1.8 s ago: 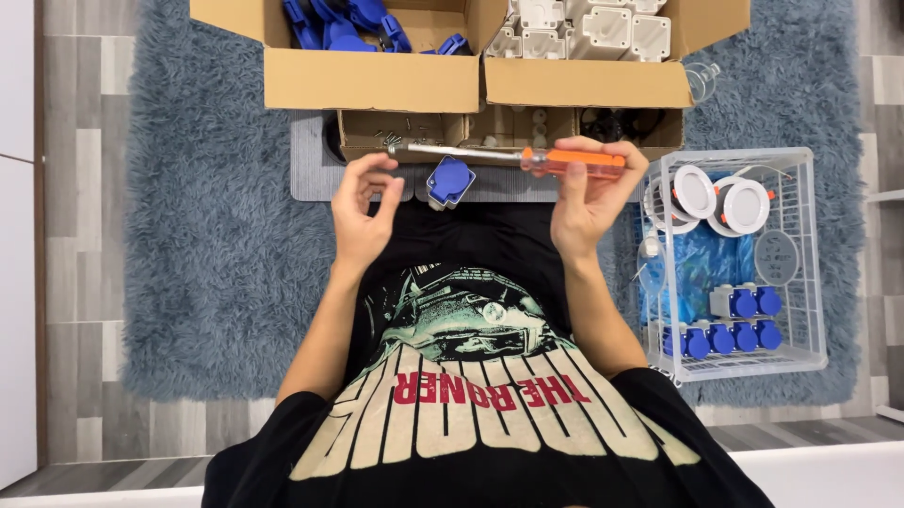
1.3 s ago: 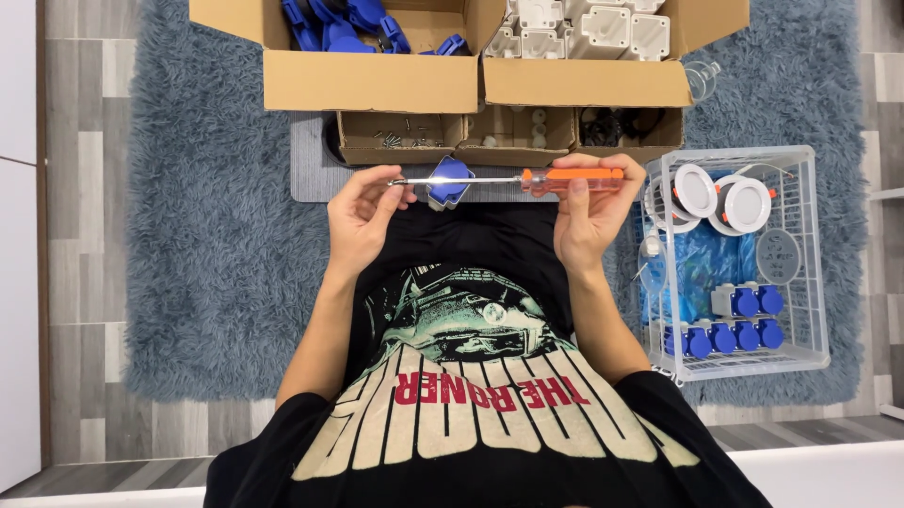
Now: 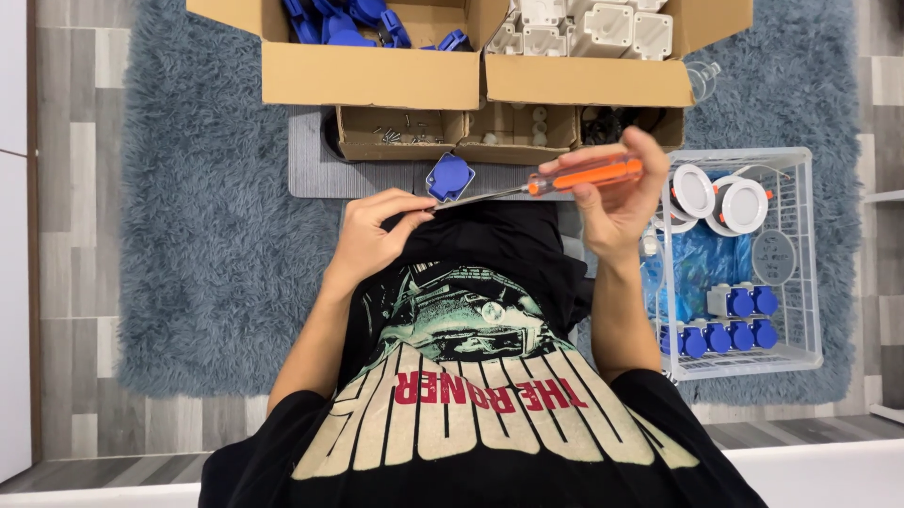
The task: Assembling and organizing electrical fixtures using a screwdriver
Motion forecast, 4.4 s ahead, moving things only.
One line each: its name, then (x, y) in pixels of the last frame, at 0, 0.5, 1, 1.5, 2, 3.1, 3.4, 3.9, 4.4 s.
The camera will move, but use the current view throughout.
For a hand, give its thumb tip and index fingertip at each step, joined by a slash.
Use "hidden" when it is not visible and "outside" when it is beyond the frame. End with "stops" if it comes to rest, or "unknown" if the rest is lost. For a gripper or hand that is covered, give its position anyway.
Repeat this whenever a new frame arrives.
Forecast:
orange-handled screwdriver: (540, 185) (560, 161) (515, 136) (506, 126) (508, 142) (503, 135) (502, 137) (507, 136) (505, 153)
small metal screw: (431, 209) (480, 185) (467, 173) hidden hidden hidden hidden hidden hidden
left hand: (429, 214)/(436, 206) (452, 221)/(447, 185) (459, 203)/(454, 175) stops
right hand: (574, 183)/(632, 134) (587, 152)/(642, 109) (527, 135)/(552, 76) (490, 126)/(516, 68) (516, 153)/(504, 90) (474, 131)/(485, 77) (508, 152)/(487, 84) (478, 137)/(491, 82) (535, 166)/(489, 105)

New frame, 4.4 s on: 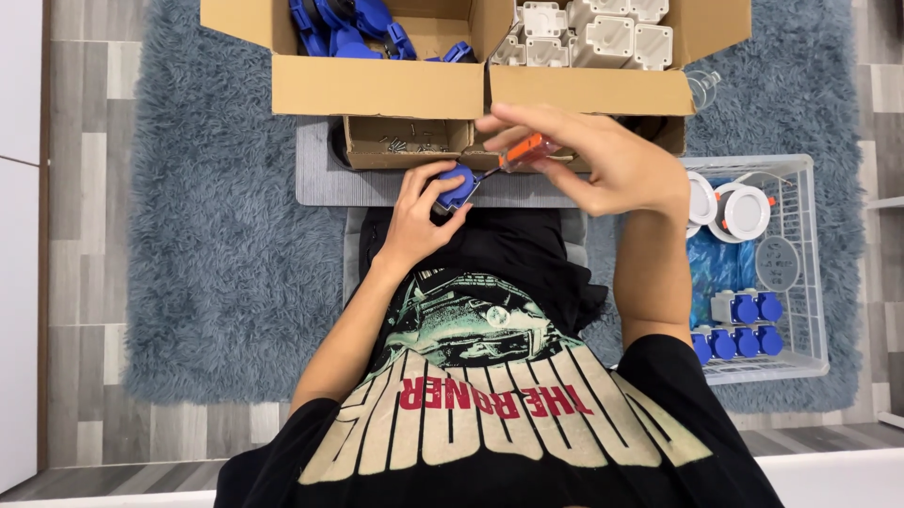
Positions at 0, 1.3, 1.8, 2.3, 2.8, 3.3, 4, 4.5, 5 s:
orange-handled screwdriver: (514, 155) (517, 132) (510, 146) (507, 136) (512, 134) (509, 134) (511, 140) (507, 135) (544, 123)
right hand: (543, 168)/(498, 109) (478, 128)/(504, 74) (514, 164)/(490, 98) (484, 137)/(486, 73) (491, 138)/(491, 83) (518, 148)/(495, 82) (524, 151)/(496, 83) (475, 129)/(505, 64) (546, 115)/(589, 58)

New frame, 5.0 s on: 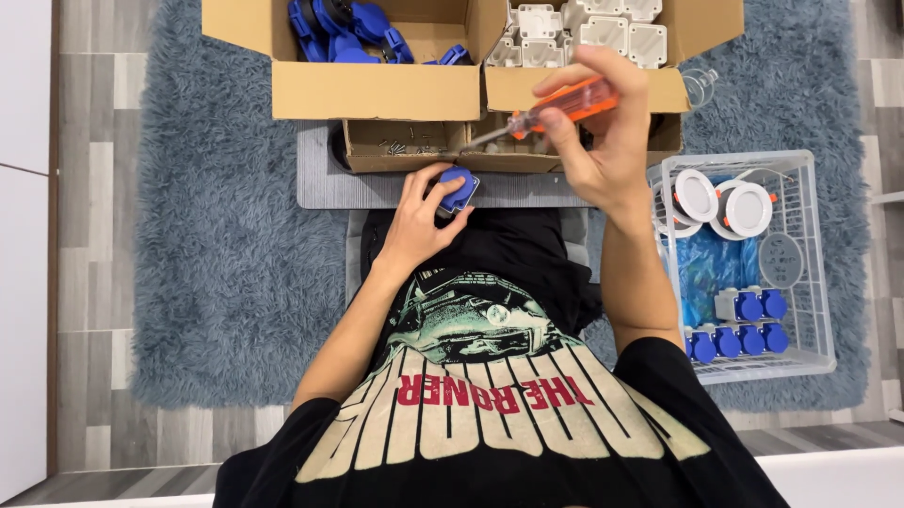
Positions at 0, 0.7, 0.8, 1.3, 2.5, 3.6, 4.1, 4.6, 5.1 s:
orange-handled screwdriver: (537, 120) (476, 127) (473, 130) (478, 133) (538, 133) (549, 154) (545, 155) (536, 154) (511, 154)
small metal screw: hidden hidden hidden hidden (413, 148) (403, 165) (409, 180) (470, 195) (460, 190)
left hand: (468, 209)/(462, 179) (450, 223)/(456, 181) (449, 223)/(456, 180) (452, 222)/(447, 178) (413, 159)/(416, 143) (407, 169)/(400, 163) (411, 188)/(405, 187) (461, 220)/(453, 185) (459, 219)/(448, 183)
right hand: (540, 112)/(579, 54) (486, 132)/(499, 103) (480, 134)/(494, 108) (490, 135)/(495, 109) (590, 129)/(624, 98) (615, 152)/(661, 113) (590, 144)/(635, 99) (552, 139)/(592, 89) (520, 153)/(546, 101)

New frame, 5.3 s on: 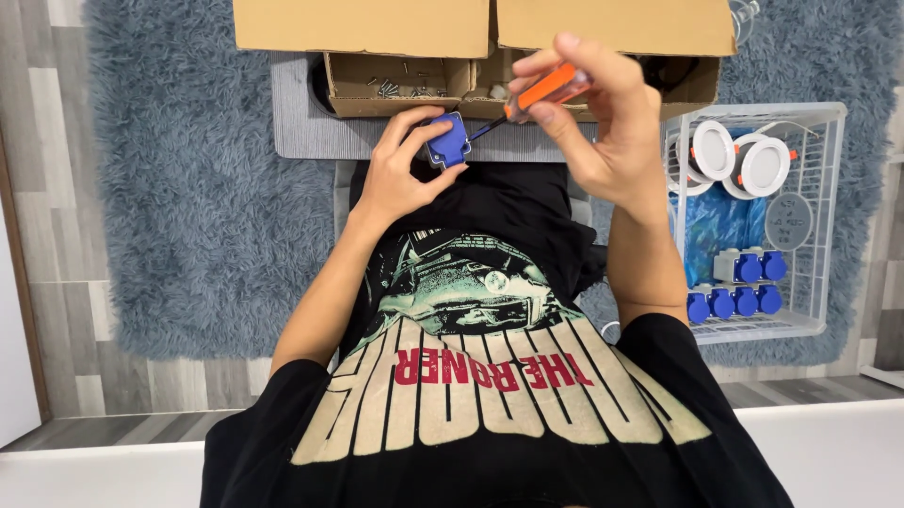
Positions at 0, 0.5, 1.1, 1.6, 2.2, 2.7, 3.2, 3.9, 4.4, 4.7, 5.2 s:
orange-handled screwdriver: (525, 103) (511, 123) (505, 113) (502, 118) (504, 120) (499, 111) (492, 119) (498, 115) (504, 111) (505, 118) (500, 132)
right hand: (529, 108)/(563, 41) (518, 131)/(533, 77) (482, 123)/(507, 59) (510, 132)/(496, 61) (455, 127)/(497, 62) (494, 122)/(485, 51) (495, 129)/(467, 61) (468, 110)/(480, 44) (481, 111)/(488, 50) (475, 116)/(488, 55) (475, 125)/(468, 86)

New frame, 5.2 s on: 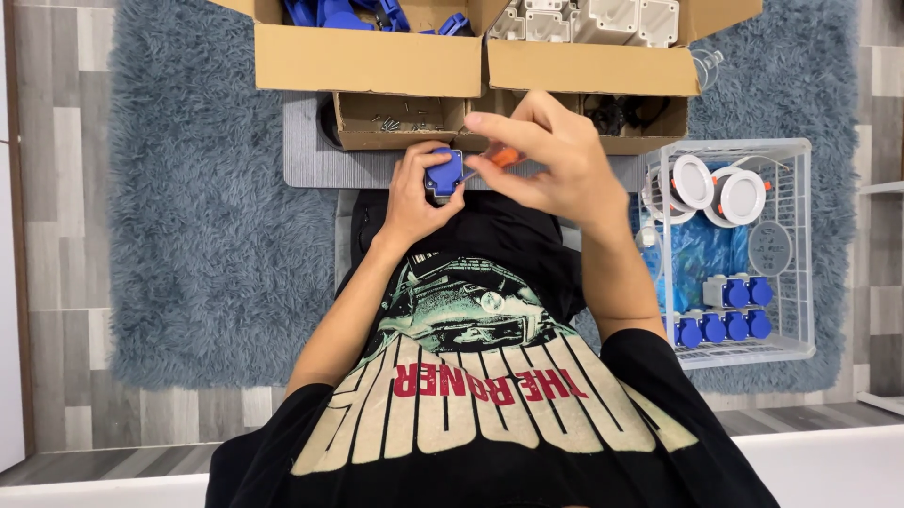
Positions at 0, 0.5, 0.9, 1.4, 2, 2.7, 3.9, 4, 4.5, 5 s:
orange-handled screwdriver: (497, 159) (497, 152) (496, 156) (494, 162) (510, 160) (515, 146) (470, 241) (469, 245) (472, 233) hidden
blue and white socket box: (444, 174) (444, 173) (443, 173) (441, 173) (443, 173) (444, 173) (446, 175) (447, 175) (443, 177) (479, 227)
left hand: (462, 186)/(448, 156) (462, 185)/(448, 155) (462, 185)/(447, 155) (459, 187)/(442, 154) (462, 184)/(448, 154) (464, 185)/(449, 154) (467, 194)/(452, 154) (467, 197)/(454, 154) (459, 204)/(446, 153) (490, 261)/(484, 195)
right hand: (475, 154)/(469, 120) (493, 163)/(477, 112) (466, 153)/(476, 115) (508, 174)/(488, 125) (482, 145)/(505, 99) (495, 139)/(526, 81) (471, 254)/(443, 231) (465, 257)/(438, 232) (464, 245)/(457, 225) (516, 211)/(488, 190)

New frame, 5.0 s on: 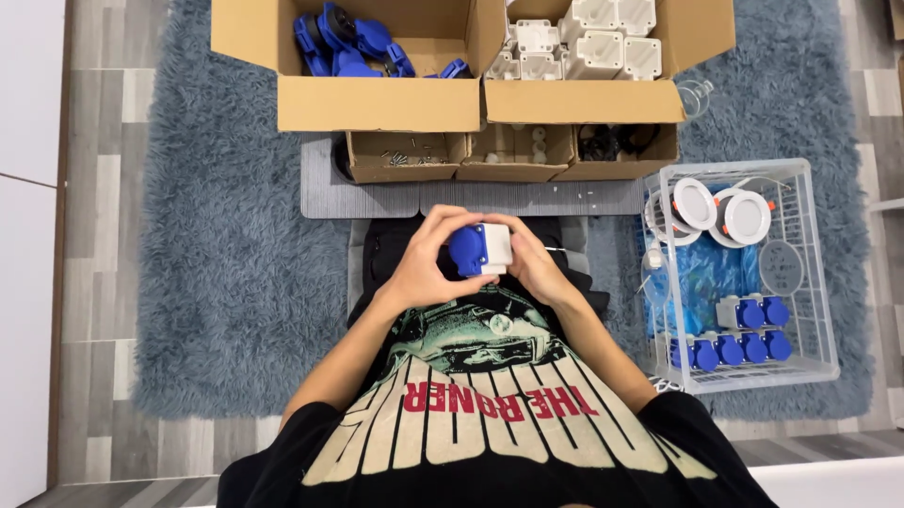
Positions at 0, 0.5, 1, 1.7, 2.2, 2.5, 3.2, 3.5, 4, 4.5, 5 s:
blue and white socket box: (479, 250) (478, 245) (473, 250) (471, 250) (468, 242) (477, 255) (468, 250) (474, 245) (481, 243) (480, 265) (477, 268)
left hand: (489, 280)/(480, 218) (478, 273)/(474, 220) (475, 273)/(476, 229) (458, 250)/(471, 224) (471, 268)/(467, 215) (476, 286)/(477, 223) (464, 251)/(470, 219) (477, 270)/(474, 219) (476, 278)/(470, 209) (463, 252)/(465, 213) (454, 249)/(475, 232)
right hand: (514, 234)/(488, 216) (486, 270)/(493, 226) (502, 251)/(493, 213) (481, 276)/(488, 232) (491, 258)/(496, 210) (490, 253)/(487, 219) (471, 277)/(484, 229) (497, 244)/(490, 210) (484, 263)/(500, 211) (469, 292)/(478, 241) (472, 290)/(480, 248)

